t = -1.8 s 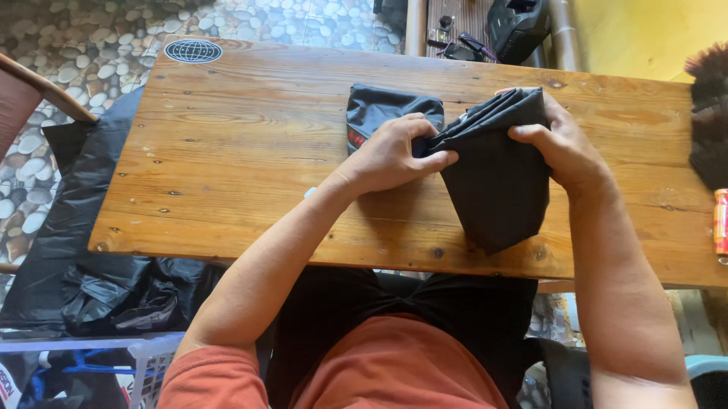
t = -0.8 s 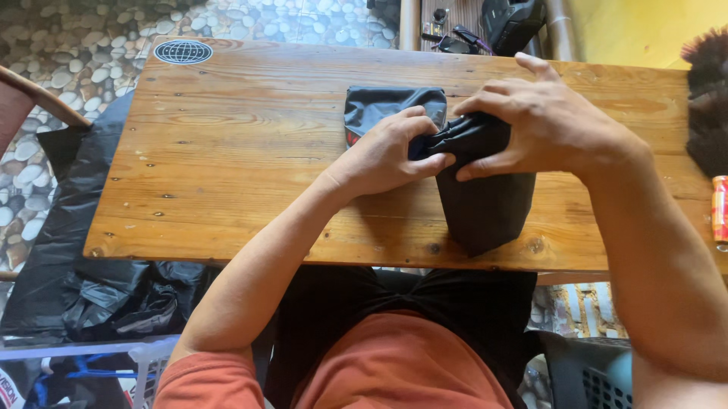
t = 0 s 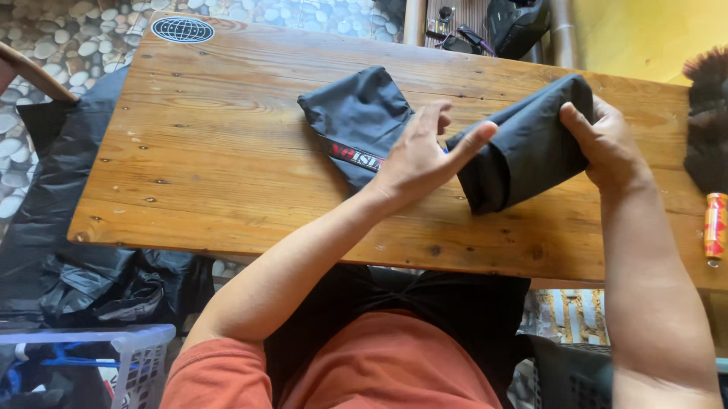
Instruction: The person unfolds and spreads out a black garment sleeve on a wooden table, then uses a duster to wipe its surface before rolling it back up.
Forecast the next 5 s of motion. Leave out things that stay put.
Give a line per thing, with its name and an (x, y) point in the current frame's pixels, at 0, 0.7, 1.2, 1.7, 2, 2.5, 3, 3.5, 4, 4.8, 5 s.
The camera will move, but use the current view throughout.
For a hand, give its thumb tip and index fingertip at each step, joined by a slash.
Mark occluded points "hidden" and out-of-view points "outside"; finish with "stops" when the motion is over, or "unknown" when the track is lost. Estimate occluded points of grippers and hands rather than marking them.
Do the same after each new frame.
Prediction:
folded black garment: (526, 145) (485, 136) (479, 181) (519, 174) (525, 170) (510, 161) (481, 152) (463, 156) (464, 169) (469, 193) (471, 190)
black pouch with blue zipper and logo: (357, 125) (360, 121) (360, 121) (360, 121) (358, 119) (356, 96) (360, 82) (366, 53) (385, 36) (386, 61) (386, 61)
left hand: (488, 138)/(454, 112) (479, 104)/(453, 105) (482, 145)/(471, 141) (470, 112)/(460, 96) (431, 172)/(431, 149) (450, 104)/(433, 99) (467, 76)/(462, 77) (463, 65)/(461, 63) (463, 87)/(449, 90) (455, 105)/(448, 120) (458, 115)/(468, 94)
right hand: (567, 113)/(557, 108) (532, 107)/(522, 127) (473, 168)/(484, 94) (511, 154)/(512, 140) (520, 145)/(517, 131) (507, 141)/(510, 122) (477, 134)/(496, 116) (455, 133)/(472, 110) (448, 128)/(463, 112) (466, 128)/(468, 129) (473, 136)/(471, 77)

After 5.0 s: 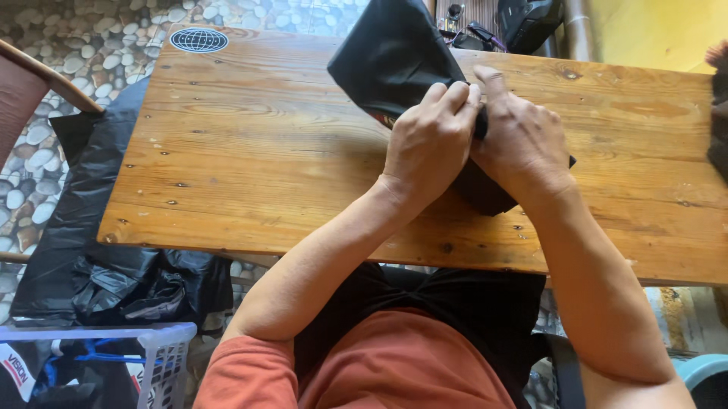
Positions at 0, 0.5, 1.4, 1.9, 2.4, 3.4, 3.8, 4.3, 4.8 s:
folded black garment: (481, 187) (481, 150) (482, 151) (485, 156) (485, 158) (459, 161) (455, 164) (453, 161) (481, 152)
black pouch with blue zipper and logo: (392, 62) (452, 45) (458, 41) (456, 46) (478, 44) (456, 49) (440, 48) (423, 41) (356, 62)
left hand: (466, 113)/(475, 92) (425, 128)/(408, 92) (419, 119)/(413, 111) (432, 128)/(429, 136) (428, 119)/(418, 121) (439, 121)/(425, 123) (434, 126)/(413, 125) (416, 121)/(405, 110) (437, 163)/(450, 98)
right hand: (482, 133)/(479, 75) (481, 112)/(502, 89) (485, 106)/(506, 98) (494, 101)/(518, 102) (512, 96)/(521, 77) (483, 105)/(506, 100) (474, 113)/(504, 102) (457, 158)/(472, 141) (482, 174)/(480, 122)

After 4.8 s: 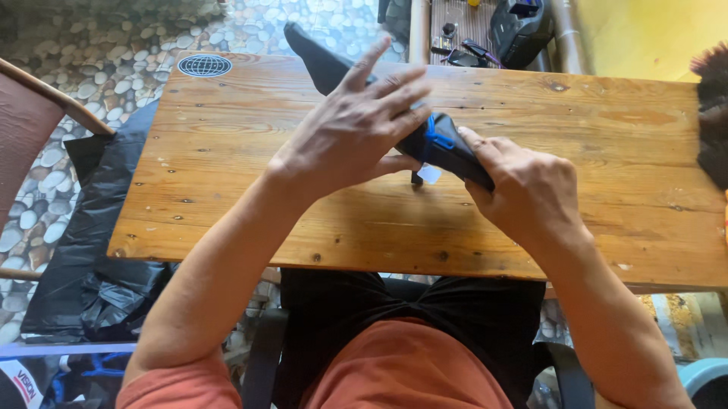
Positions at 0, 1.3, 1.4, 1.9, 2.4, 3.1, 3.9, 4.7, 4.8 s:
folded black garment: (469, 161) (448, 170) (449, 170) (451, 175) (447, 149) (421, 188) (447, 213) (441, 183) (438, 183)
black pouch with blue zipper and logo: (347, 82) (330, 142) (328, 142) (326, 150) (421, 52) (392, 69) (330, 94) (440, 71) (436, 70)
left hand: (426, 173)/(435, 112) (403, 173)/(396, 168) (403, 177)/(391, 171) (418, 188)/(403, 180) (359, 117)/(292, 82) (403, 154)/(351, 100) (440, 183)/(445, 167) (428, 126)/(408, 100) (424, 125)/(404, 104)
right hand: (471, 183)/(466, 134) (439, 215)/(423, 188) (440, 215)/(421, 189) (435, 218)/(421, 198) (449, 155)/(464, 135) (433, 186)/(442, 172) (442, 208)/(455, 128) (451, 169)/(470, 146) (447, 175)/(463, 151)

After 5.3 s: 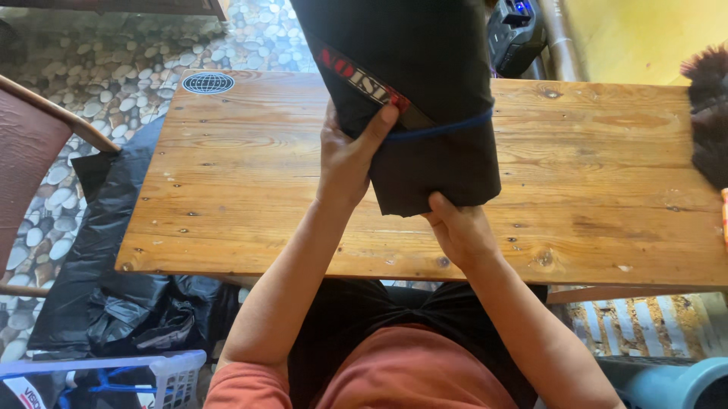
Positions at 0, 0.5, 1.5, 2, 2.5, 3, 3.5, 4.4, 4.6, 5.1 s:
folded black garment: (436, 170) (467, 164) (478, 167) (471, 166) (454, 179) (440, 176) (425, 173) (426, 174) (423, 174) (434, 173)
black pouch with blue zipper and logo: (404, 62) (463, 53) (438, 67) (386, 69) (338, 91) (351, 94) (377, 114) (388, 114) stops
left hand: (401, 107)/(371, 98) (377, 132)/(369, 114) (398, 158)/(368, 136) (416, 155)/(419, 148) (398, 154)/(432, 129) (409, 224)/(412, 150) (384, 175)/(383, 170) (396, 179)/(382, 178) (391, 168)/(380, 172) (410, 175)/(401, 178)
right hand: (435, 190)/(433, 180) (468, 173)/(467, 170) (470, 180)/(475, 170) (443, 203)/(452, 196) (490, 205)/(470, 159) (468, 189)/(458, 163) (464, 194)/(441, 161) (454, 191)/(443, 164) (451, 192)/(441, 166) (454, 196)/(447, 157)

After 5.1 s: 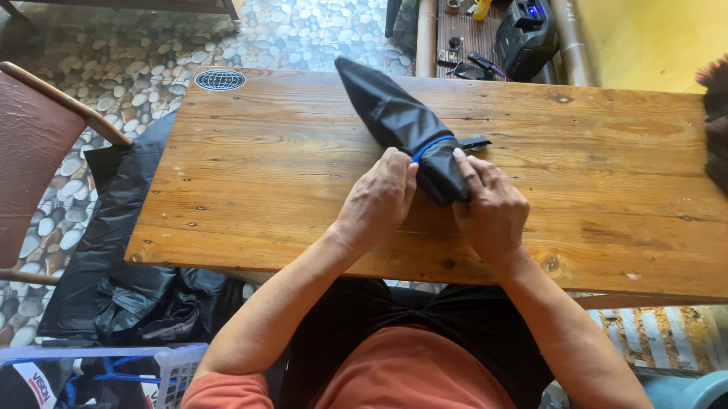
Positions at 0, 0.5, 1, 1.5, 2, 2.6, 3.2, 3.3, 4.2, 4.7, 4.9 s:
folded black garment: (441, 174) (451, 188) (447, 191) (453, 188) (468, 193) (463, 200) (460, 199) (458, 203) (454, 211) hidden hidden
black pouch with blue zipper and logo: (392, 111) (397, 90) (387, 98) (384, 106) (342, 113) (346, 123) (439, 104) (452, 108) (439, 115) (435, 130) (450, 135)
left hand: (418, 174)/(408, 178) (403, 150)/(396, 140) (414, 167)/(393, 155) (412, 186)/(396, 170) (415, 220)/(434, 145) (441, 220)/(450, 174) (444, 149)/(409, 124) (454, 171)/(424, 142) (444, 183)/(420, 171) (447, 196)/(423, 192) (401, 172)/(376, 143)
right hand: (461, 197)/(455, 158) (443, 191)/(452, 180) (436, 198)/(439, 193) (432, 205)/(424, 218) (461, 219)/(461, 179) (457, 221)/(460, 187) (459, 194)/(453, 198) (462, 196)/(451, 200) (450, 203)/(460, 196) (469, 196)/(470, 187) (488, 190)/(490, 185)

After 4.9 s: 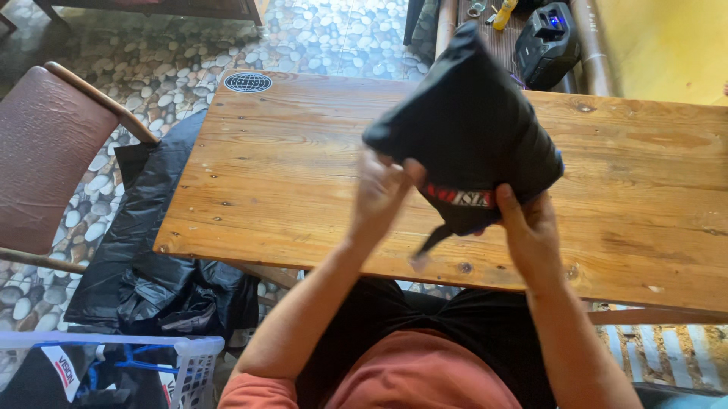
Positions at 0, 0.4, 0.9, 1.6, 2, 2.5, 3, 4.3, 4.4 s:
black pouch with blue zipper and logo: (472, 139) (456, 179) (501, 180) (477, 189) (482, 198) stops
left hand: (424, 172)/(400, 143) (421, 180)/(413, 161) (430, 198)/(412, 119) (468, 181)/(475, 160) (474, 186)/(473, 178) (477, 184)/(466, 179) (481, 173)/(476, 166) (474, 157)/(470, 173) (470, 157)/(475, 172)
right hand: (508, 194)/(510, 190) (499, 211)/(505, 211) (545, 190)/(560, 157) (498, 186)/(519, 156) (514, 211)/(512, 177) (509, 214)/(512, 172) (506, 191)/(510, 172) (496, 171)/(514, 139) (490, 174)/(516, 116)

